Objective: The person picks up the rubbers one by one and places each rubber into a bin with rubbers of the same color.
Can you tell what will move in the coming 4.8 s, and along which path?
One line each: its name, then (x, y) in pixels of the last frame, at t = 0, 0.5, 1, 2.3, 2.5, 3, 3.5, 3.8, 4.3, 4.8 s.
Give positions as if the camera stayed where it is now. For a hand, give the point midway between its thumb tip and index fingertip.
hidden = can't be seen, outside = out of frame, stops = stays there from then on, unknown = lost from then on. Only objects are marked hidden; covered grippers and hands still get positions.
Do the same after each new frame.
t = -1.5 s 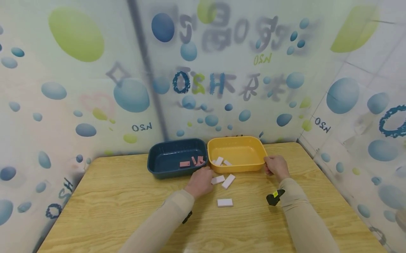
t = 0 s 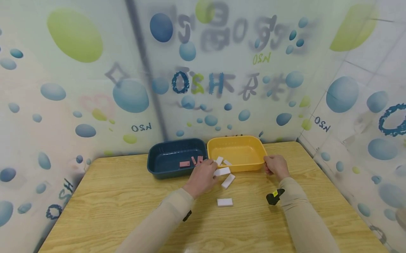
white rectangular rubber: (222, 171) (225, 167) (225, 162) hidden hidden hidden hidden hidden hidden hidden
left hand: (212, 174) (213, 170) (215, 165) (223, 160) (224, 160) (220, 161) (219, 168) (220, 174) (221, 180) (219, 186)

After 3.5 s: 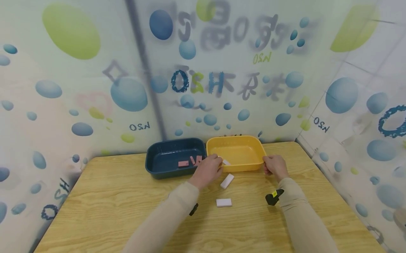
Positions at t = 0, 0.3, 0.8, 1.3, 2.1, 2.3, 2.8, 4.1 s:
left hand: (218, 168) (220, 174) (220, 181) (219, 186) (219, 190) (219, 190) (219, 189) (219, 184)

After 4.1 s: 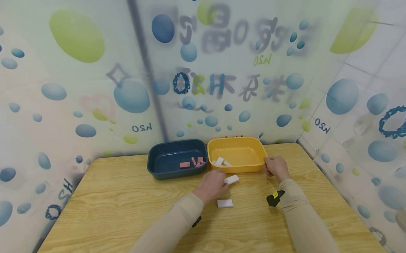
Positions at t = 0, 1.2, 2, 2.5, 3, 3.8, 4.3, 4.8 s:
white rectangular rubber: (232, 180) (236, 173) (235, 166) (233, 163) (233, 161) hidden hidden hidden
left hand: (220, 185) (224, 177) (225, 170) (224, 168) (224, 165) (223, 165) (223, 167) (223, 172)

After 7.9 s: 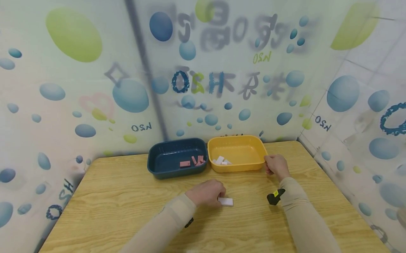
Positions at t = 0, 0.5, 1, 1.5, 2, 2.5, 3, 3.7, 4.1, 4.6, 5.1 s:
white rectangular rubber: (225, 202) (226, 196) (227, 191) (228, 182) (230, 174) (230, 166) (228, 160) (227, 157) stops
left hand: (216, 203) (219, 199) (220, 193) (221, 185) (223, 177) (223, 169) (222, 165) (222, 161) stops

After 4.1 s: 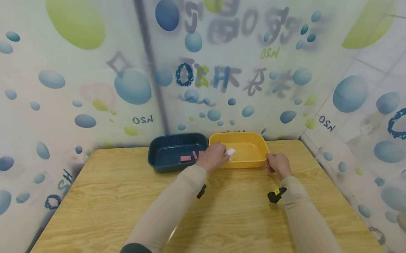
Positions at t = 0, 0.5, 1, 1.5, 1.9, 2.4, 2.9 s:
left hand: (223, 157) (224, 156) (222, 156) (223, 154) (222, 151) (218, 151) (210, 154)

